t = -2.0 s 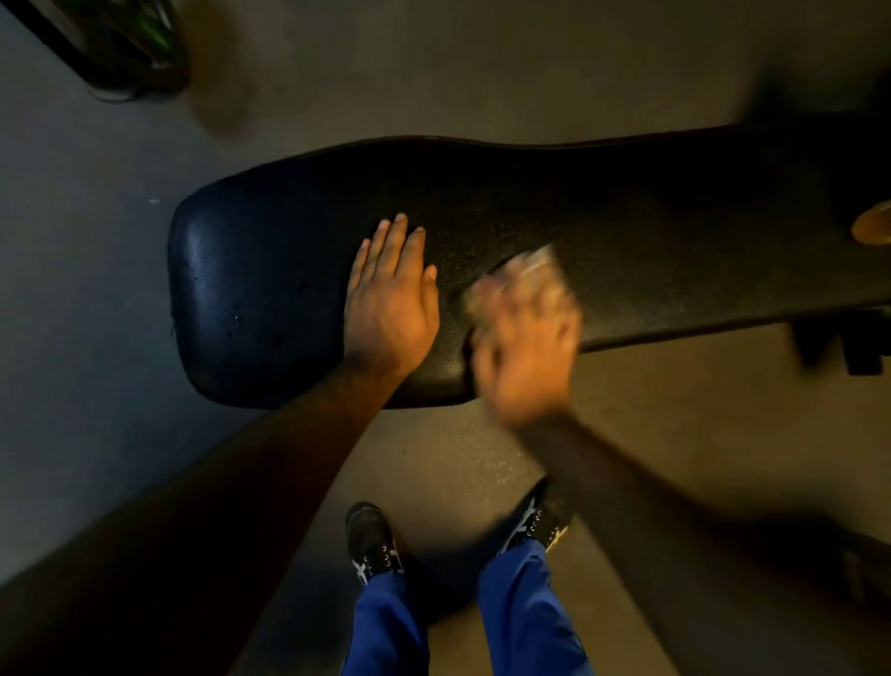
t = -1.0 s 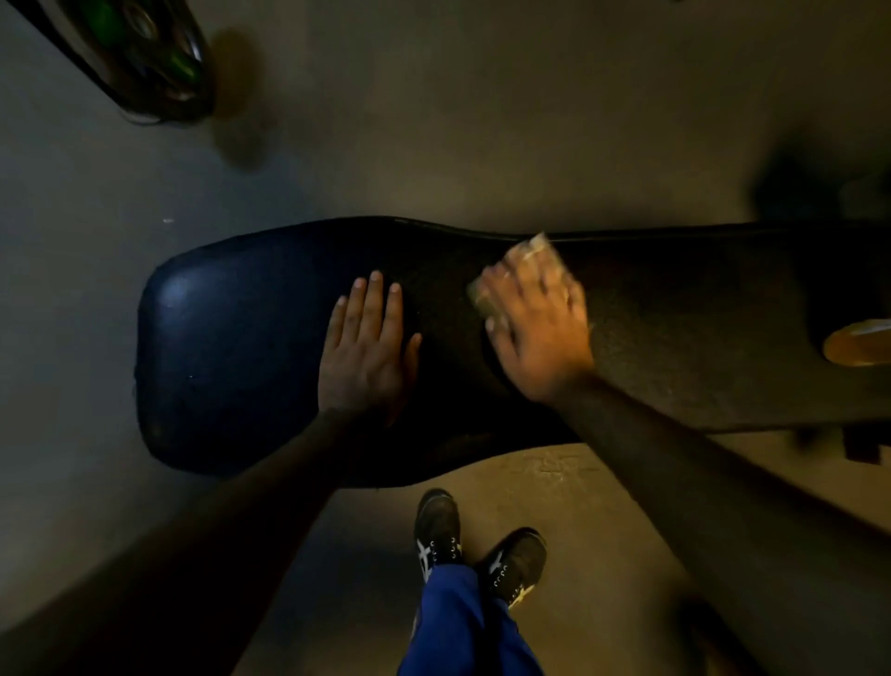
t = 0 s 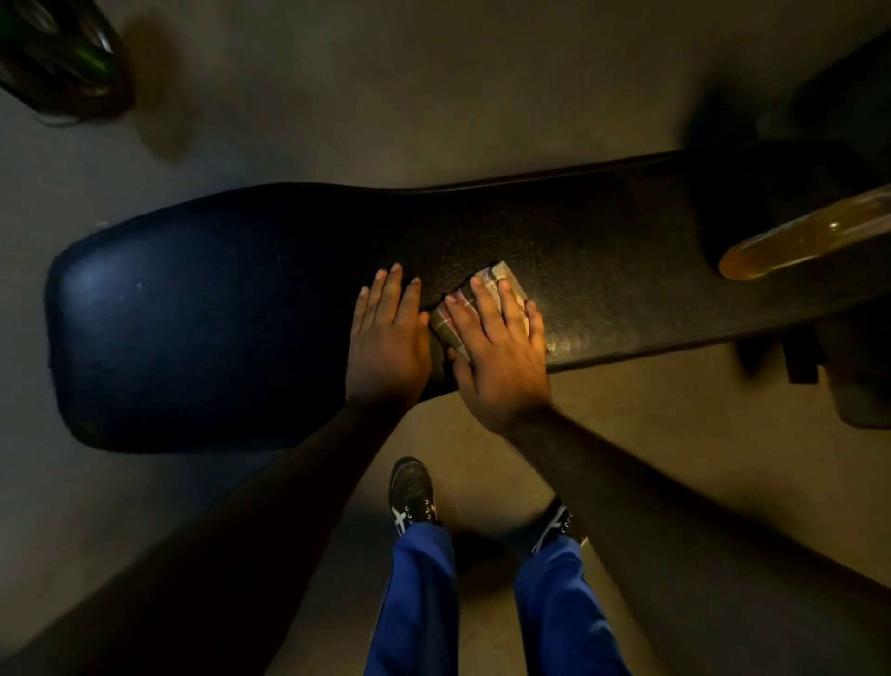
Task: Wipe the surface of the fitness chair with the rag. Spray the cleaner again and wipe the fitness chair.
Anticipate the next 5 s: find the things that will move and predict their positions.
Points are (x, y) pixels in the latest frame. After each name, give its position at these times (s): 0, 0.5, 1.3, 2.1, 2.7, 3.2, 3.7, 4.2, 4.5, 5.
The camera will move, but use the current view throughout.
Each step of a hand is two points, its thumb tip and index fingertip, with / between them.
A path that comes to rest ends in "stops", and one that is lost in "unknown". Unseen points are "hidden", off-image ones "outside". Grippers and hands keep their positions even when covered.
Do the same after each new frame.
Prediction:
plaid rag: (480, 307) (507, 298) (468, 320) stops
cleaner spray bottle with blue trigger head: (821, 231) (821, 231) (814, 188) (654, 324) (658, 350) (725, 341) (782, 325) (809, 366) (779, 399) (721, 417)
left hand: (417, 316)/(409, 283) (495, 321)/(486, 304) (806, 227)/(771, 163) (574, 251)/(538, 214) (593, 265)/(564, 220) (681, 267)/(655, 227) (758, 256)/(726, 208) (757, 256)/(726, 209) (760, 255)/(726, 209) (708, 278)/(683, 234)
right hand: (454, 358)/(453, 302) (556, 329)/(554, 311) outside (642, 201)/(654, 200) (638, 223)/(638, 218) (753, 207)/(765, 214) (855, 182)/(884, 194) outside outside (811, 298)/(810, 307)

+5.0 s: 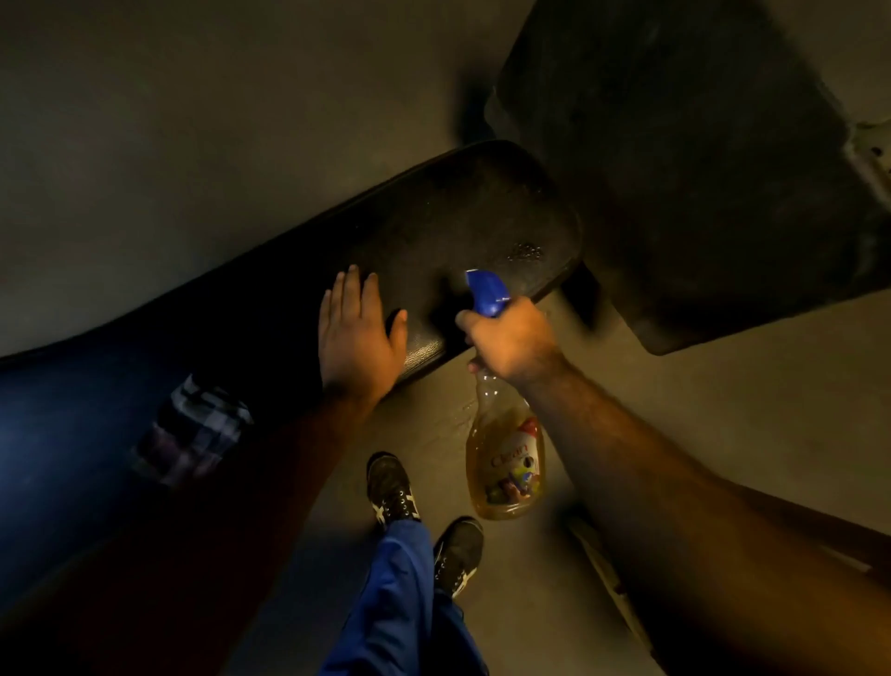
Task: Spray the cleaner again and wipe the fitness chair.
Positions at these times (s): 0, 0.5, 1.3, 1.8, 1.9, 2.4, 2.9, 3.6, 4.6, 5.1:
plaid rag: (192, 431) (192, 431) (192, 431) (199, 423) (198, 423) (151, 431) (54, 555) (54, 555) (182, 420) (187, 308)
cleaner spray bottle with blue trigger head: (501, 411) (470, 447) (377, 468) (355, 549) (344, 537) (189, 544) outside outside outside outside
left hand: (398, 313)/(365, 279) (380, 333)/(349, 295) (271, 383)/(239, 343) (234, 423)/(205, 384) (235, 420)/(207, 381) (129, 481)/(134, 449) outside outside (122, 488)/(128, 455) (145, 436)/(128, 398)
right hand: (456, 313)/(472, 315) (408, 360)/(421, 348) (294, 386)/(313, 391) (270, 470)/(283, 476) (250, 463)/(268, 448) (7, 485)/(83, 448) outside outside (180, 448)/(172, 405) (178, 342)/(169, 303)

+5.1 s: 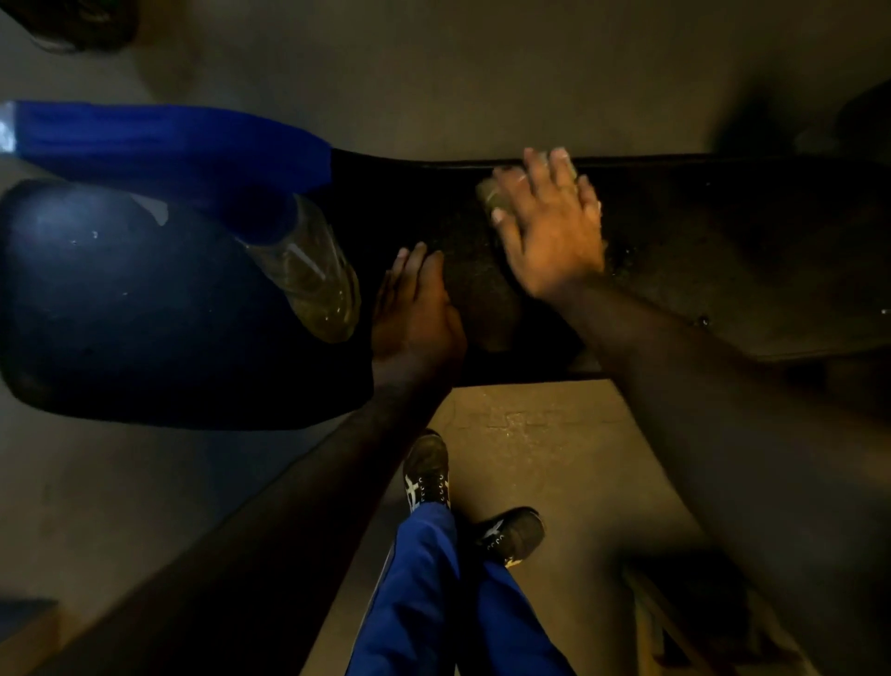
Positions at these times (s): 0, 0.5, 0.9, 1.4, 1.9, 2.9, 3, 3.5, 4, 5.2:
plaid rag: (526, 188) (539, 219) (575, 234) (570, 291) (655, 227) (657, 243) (648, 277) (721, 280) (727, 234) (786, 272)
left hand: (440, 293)/(429, 248) (458, 267)/(453, 226) (475, 265)/(476, 229) (510, 264)/(509, 231) (517, 255)/(518, 221) (589, 294)/(580, 246) (595, 296)/(589, 249) (612, 281)/(600, 237) (629, 247)/(604, 203) (704, 243)/(684, 217)
right hand: (498, 217)/(499, 174) (514, 255)/(513, 207) (563, 275)/(556, 225) (520, 340)/(535, 285) (623, 250)/(629, 211) (627, 286)/(632, 233) (638, 324)/(627, 270) (665, 310)/(690, 262) (702, 283)/(693, 229) (756, 311)/(765, 261)

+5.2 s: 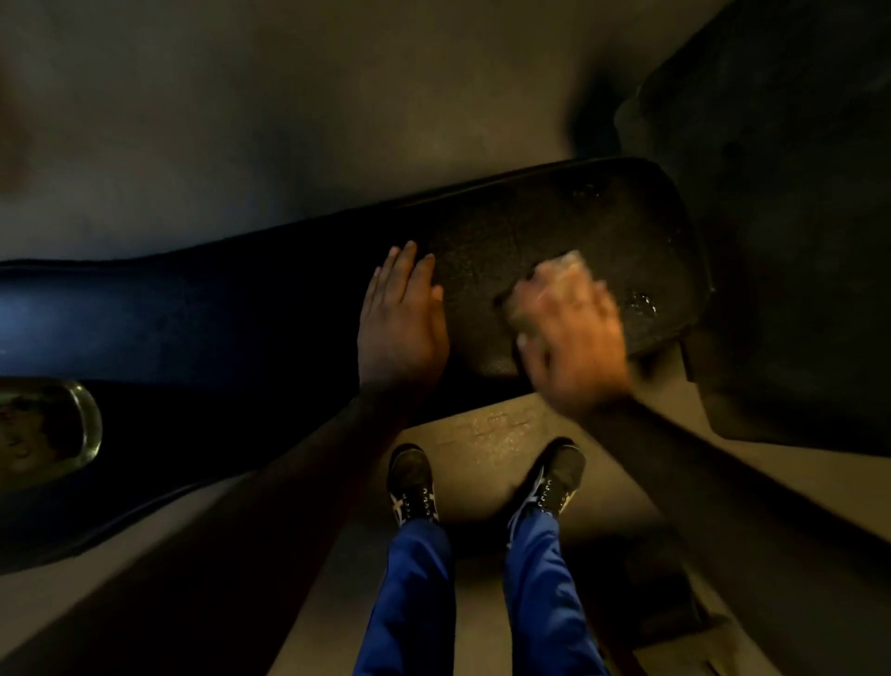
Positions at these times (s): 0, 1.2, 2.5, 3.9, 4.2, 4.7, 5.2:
plaid rag: (547, 289) (563, 178) (672, 236) (640, 248) (612, 270) (572, 182) (549, 258)
left hand: (433, 287)/(426, 257) (484, 274)/(457, 231) (577, 255)/(560, 213) (564, 249)/(555, 211) (496, 273)/(482, 235) (480, 270)/(458, 231) (475, 296)/(447, 254)
right hand: (527, 333)/(529, 279) (554, 207)/(541, 172) (638, 269)/(639, 223) (602, 295)/(607, 242) (574, 307)/(588, 258) (551, 205)/(553, 166) (532, 306)/(523, 254)

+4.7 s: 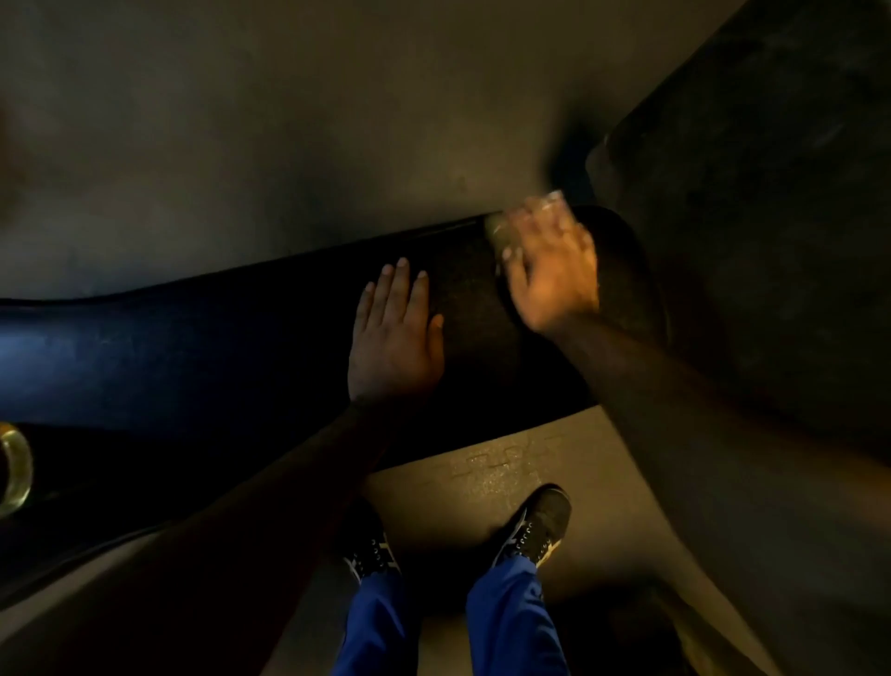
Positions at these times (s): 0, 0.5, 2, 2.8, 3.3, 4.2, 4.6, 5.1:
plaid rag: (529, 230) (503, 304) (346, 278) (389, 369) (281, 317) (251, 376) (213, 396) (182, 387)
cleaner spray bottle with blue trigger head: (13, 468) (13, 468) (13, 468) (13, 468) (13, 468) (13, 468) (13, 468) (53, 333)
left hand: (434, 316)/(415, 276) (428, 342)/(403, 299) (299, 372)/(268, 320) (206, 403)/(200, 355) (172, 398)/(148, 356) (138, 467)/(125, 426) (47, 545)/(54, 510) outside
right hand: (508, 252)/(511, 214) (486, 353)/(480, 300) (332, 318)/(326, 270) (343, 409)/(374, 355) (271, 358)/(268, 302) (241, 424)/(240, 363) (170, 442)/(194, 377) (161, 427)/(173, 363)

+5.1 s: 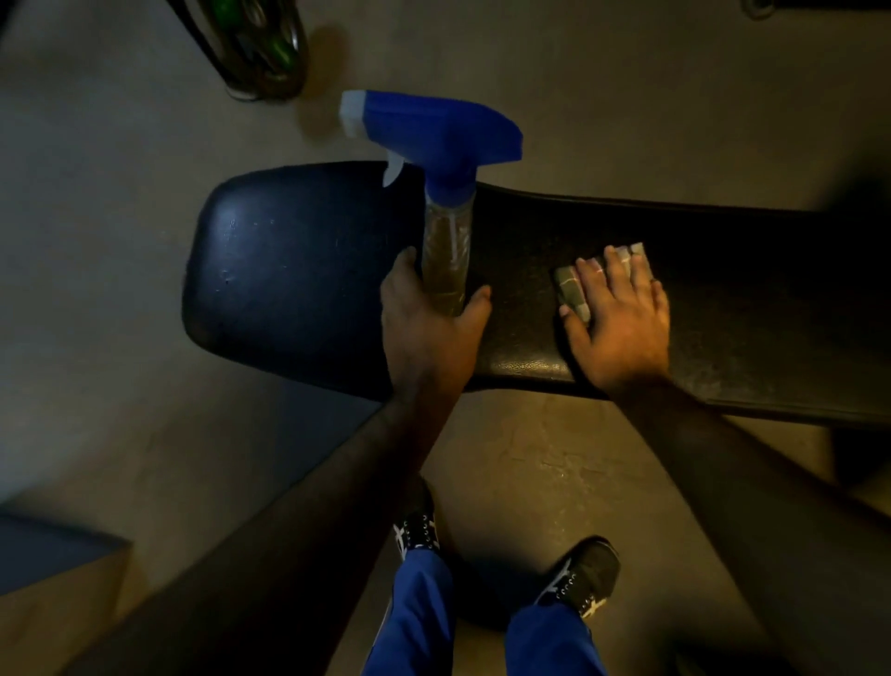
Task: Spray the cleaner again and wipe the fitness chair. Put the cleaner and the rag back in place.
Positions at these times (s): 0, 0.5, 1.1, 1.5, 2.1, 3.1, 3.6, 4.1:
plaid rag: (599, 279) (460, 259) (433, 307) (471, 338) outside hidden outside outside
cleaner spray bottle with blue trigger head: (448, 216) (335, 208) (307, 209) (353, 263) hidden hidden hidden hidden
left hand: (487, 294)/(426, 252) (382, 283)/(365, 248) (348, 275)/(329, 246) (383, 329)/(364, 291) outside unknown
right hand: (569, 305)/(590, 259) (440, 301)/(437, 251) (403, 357)/(413, 292) (454, 380)/(443, 334) outside unknown

